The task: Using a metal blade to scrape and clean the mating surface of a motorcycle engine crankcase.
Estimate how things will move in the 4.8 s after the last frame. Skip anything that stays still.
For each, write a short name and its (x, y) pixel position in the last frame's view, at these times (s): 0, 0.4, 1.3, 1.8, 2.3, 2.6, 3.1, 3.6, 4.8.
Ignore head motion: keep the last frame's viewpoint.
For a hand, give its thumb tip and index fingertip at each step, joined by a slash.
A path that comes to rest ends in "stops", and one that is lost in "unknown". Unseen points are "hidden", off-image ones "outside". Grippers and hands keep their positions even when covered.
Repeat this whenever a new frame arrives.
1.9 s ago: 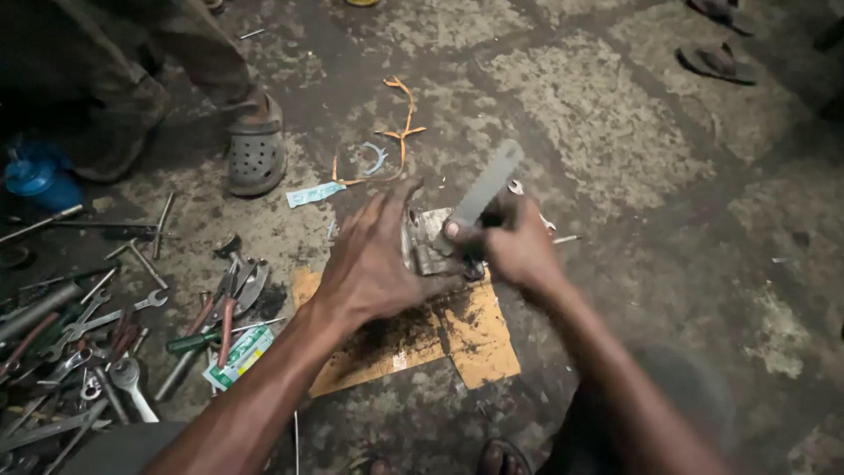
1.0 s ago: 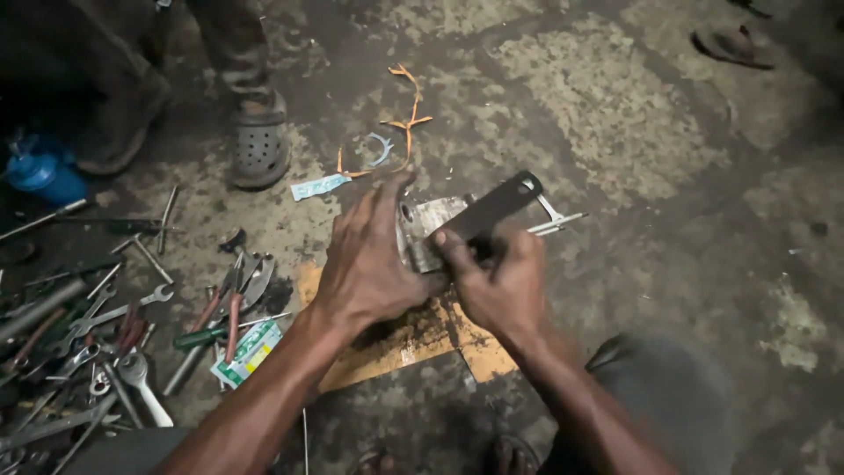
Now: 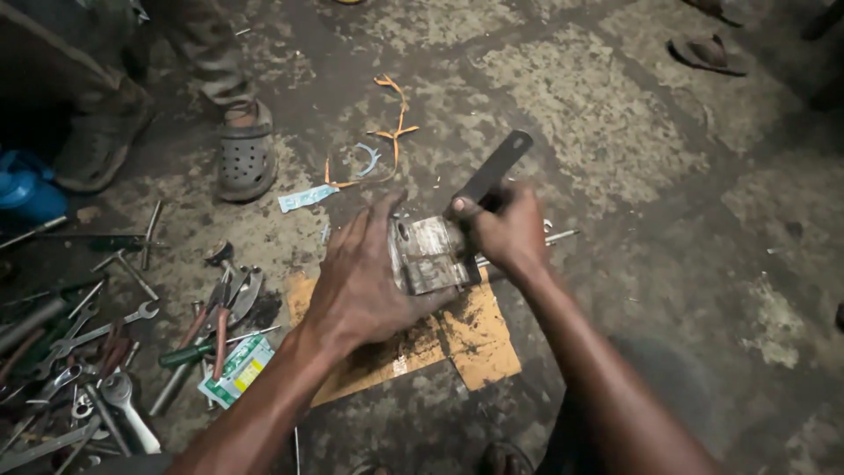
flat metal scraper blade: (489, 174) (479, 180) (460, 193) (463, 170) (443, 184) (445, 173) (474, 166) (451, 194) (446, 196)
engine crankcase with long studs: (422, 264) (411, 262) (395, 266) (398, 268) stops
left hand: (449, 303)/(392, 187) (445, 301)/(386, 179) (430, 296)/(363, 186) (429, 299)/(371, 184) (437, 303)/(373, 183) (435, 301)/(374, 181) (405, 327)/(383, 188) (429, 319)/(393, 203) (443, 314)/(384, 188)
right hand: (458, 202)/(469, 198) (450, 207)/(460, 205) (446, 225)/(454, 216) (433, 212)/(436, 209) (435, 234)/(454, 225) (434, 213)/(455, 214) (446, 205)/(448, 208) (430, 223)/(443, 223) (432, 217)/(433, 218)

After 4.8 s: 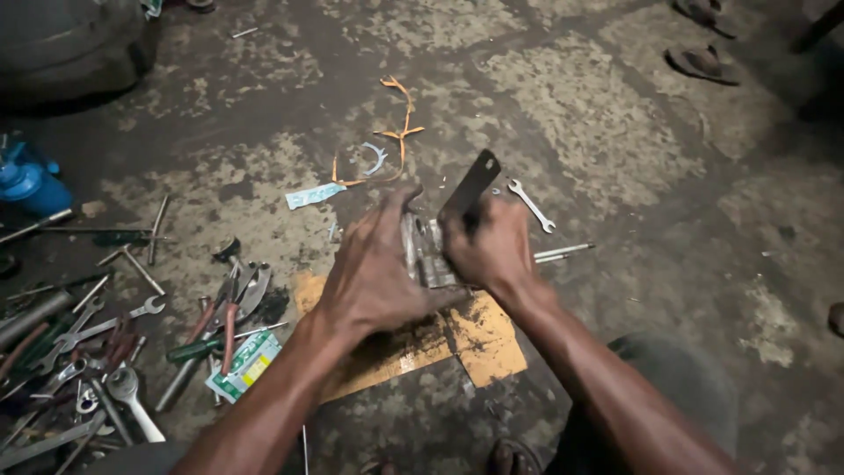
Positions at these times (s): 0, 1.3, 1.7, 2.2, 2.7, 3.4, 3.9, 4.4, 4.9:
flat metal scraper blade: (467, 191) (403, 207) (480, 168) (477, 177) (451, 194) (485, 239) (501, 213) (459, 242) (450, 245)
engine crankcase with long studs: (419, 264) (404, 271) (414, 270) (414, 262) (394, 258) (378, 267) (386, 266) stops
left hand: (465, 303)/(409, 182) (437, 315)/(389, 191) (436, 315)/(390, 186) (418, 303)/(389, 200) (405, 298)/(383, 206) (398, 288)/(373, 244) (408, 279)/(373, 268) (412, 268)/(389, 262) (421, 273)/(393, 236)
right hand: (453, 211)/(453, 212) (430, 235)/(422, 228) (455, 190)/(446, 203) (455, 210)/(461, 212) (428, 223)/(430, 217) (448, 247)/(451, 251) (480, 223)/(485, 228) (475, 258)/(466, 206) (450, 253)/(454, 233)

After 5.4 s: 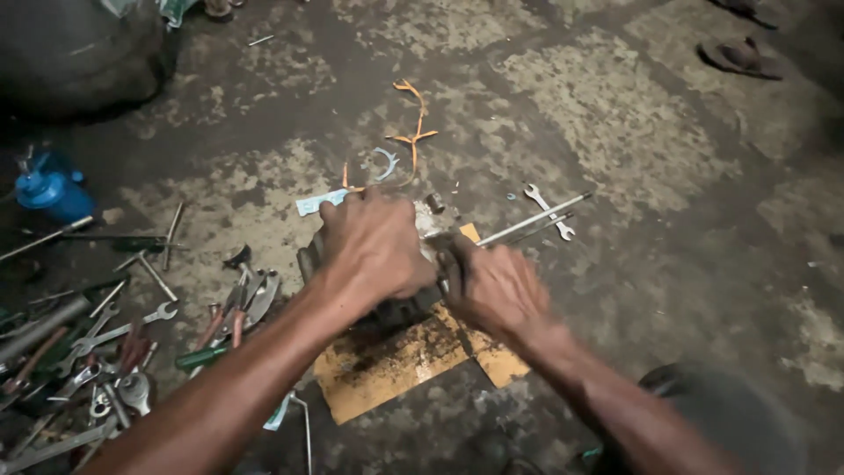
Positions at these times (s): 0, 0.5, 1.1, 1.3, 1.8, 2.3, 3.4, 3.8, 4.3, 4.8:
flat metal scraper blade: (442, 245) (439, 245) (434, 243) (426, 245) (440, 238) (439, 241) (444, 242) (434, 231) (435, 247) (452, 229)
left hand: (406, 274)/(397, 229) (401, 270)/(390, 260) (409, 275)/(390, 248) (393, 279)/(383, 254) (394, 283)/(385, 266) (406, 285)/(390, 263) (412, 300)/(397, 276) (405, 289)/(390, 254) (417, 311)/(394, 249) (418, 308)/(397, 250)
right hand: (449, 259)/(444, 246) (443, 249)/(451, 262) (436, 245)/(443, 265) (432, 252)/(433, 244) (462, 250)/(451, 231) (462, 236)/(455, 241) (456, 236)/(461, 242) (439, 234)/(452, 239) (436, 250)/(454, 240) (467, 247)/(467, 217)

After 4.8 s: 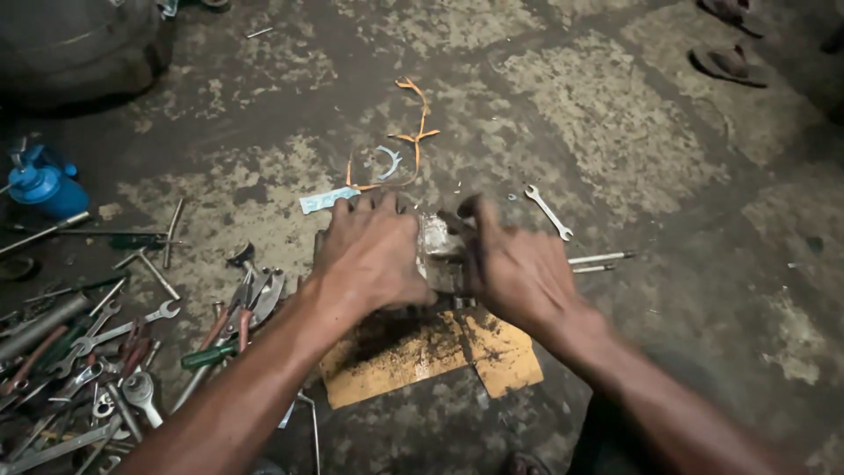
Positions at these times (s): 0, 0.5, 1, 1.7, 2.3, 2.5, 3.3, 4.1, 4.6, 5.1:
flat metal scraper blade: (456, 226) (453, 233) (454, 227) (465, 223) (459, 229) (454, 218) (466, 249) (452, 239) (453, 273) (450, 252)
engine crankcase with long studs: (401, 261) (405, 268) (409, 266) (415, 265) (412, 268) (411, 266) (404, 265) (419, 272) stops
left hand: (423, 305)/(400, 246) (443, 280)/(413, 254) (432, 272)/(423, 245) (436, 285)/(427, 261) (428, 282)/(428, 264) (437, 286)/(429, 261) (431, 304)/(396, 264) (420, 302)/(442, 227) (391, 284)/(421, 239) (412, 306)/(430, 222)
right hand: (472, 243)/(471, 213) (464, 253)/(452, 242) (474, 252)/(461, 210) (472, 247)/(474, 235) (474, 253)/(465, 240) (477, 246)/(466, 228) (481, 258)/(448, 237) (470, 252)/(439, 231) (462, 290)/(448, 283) (472, 261)/(457, 245)

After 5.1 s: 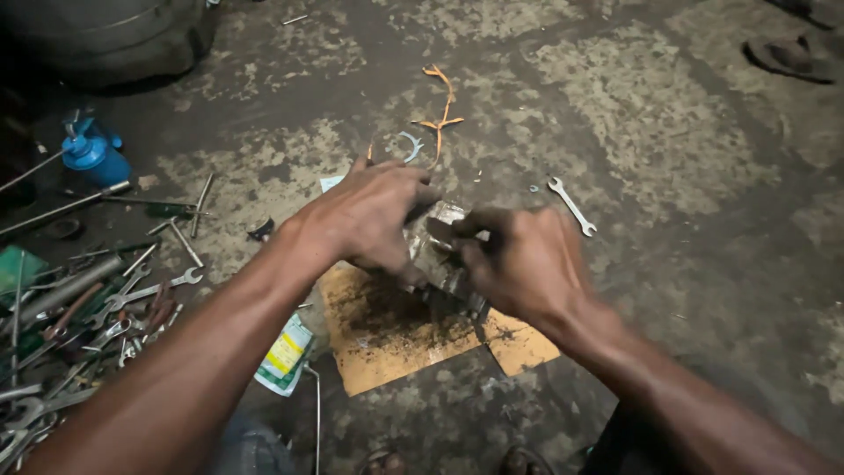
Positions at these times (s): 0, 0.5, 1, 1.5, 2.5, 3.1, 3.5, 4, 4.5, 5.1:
flat metal scraper blade: (448, 234) (445, 241) (447, 252) (465, 232) (506, 228) (474, 265) (505, 262) (494, 251) (502, 263) (500, 268)
engine crankcase with long studs: (415, 251) (415, 250) (416, 252) (416, 246) (417, 245) (420, 251) (428, 247) (433, 232) (438, 234) (438, 240)
left hand: (408, 286)/(434, 205) (399, 263)/(435, 205) (414, 275)/(430, 215) (416, 268)/(420, 216) (406, 250)/(420, 193) (407, 230)/(401, 211) (427, 246)/(414, 221) (422, 243)/(424, 221) (419, 242)/(421, 230) (429, 245)/(437, 228)
right hand: (470, 243)/(456, 227) (465, 254)/(457, 230) (465, 264)/(455, 255) (473, 245)/(476, 228) (512, 237)/(519, 213) (481, 279)/(474, 268) (509, 273)/(502, 263) (495, 260)/(511, 259) (500, 269)/(511, 270) (505, 274)/(508, 270)

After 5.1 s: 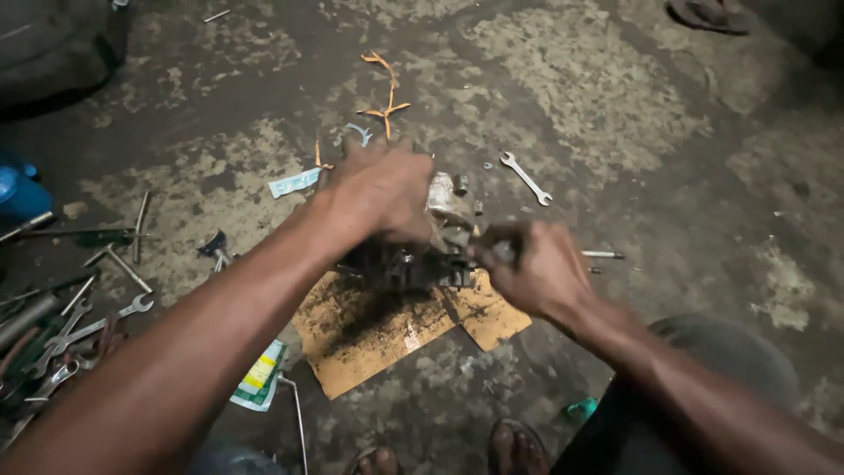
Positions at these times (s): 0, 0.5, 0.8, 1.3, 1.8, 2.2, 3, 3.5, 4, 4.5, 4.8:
left hand: (395, 233)/(401, 215) (394, 231)/(399, 209) (406, 230)/(406, 204) (406, 234)/(404, 201) (424, 244)/(420, 192) (417, 238)/(409, 220) (429, 242)/(423, 206) (424, 249)/(430, 203) (419, 243)/(414, 227) (398, 239)/(402, 228) (399, 246)/(399, 215)
right hand: (475, 252)/(478, 247) (476, 251)/(483, 251) (474, 239)/(482, 240) (497, 252)/(500, 245) (465, 251)/(491, 225) (481, 241)/(480, 236) (476, 238)/(504, 213) (483, 231)/(518, 223) (489, 239)/(488, 228) (483, 228)/(472, 232) (480, 236)/(464, 238)

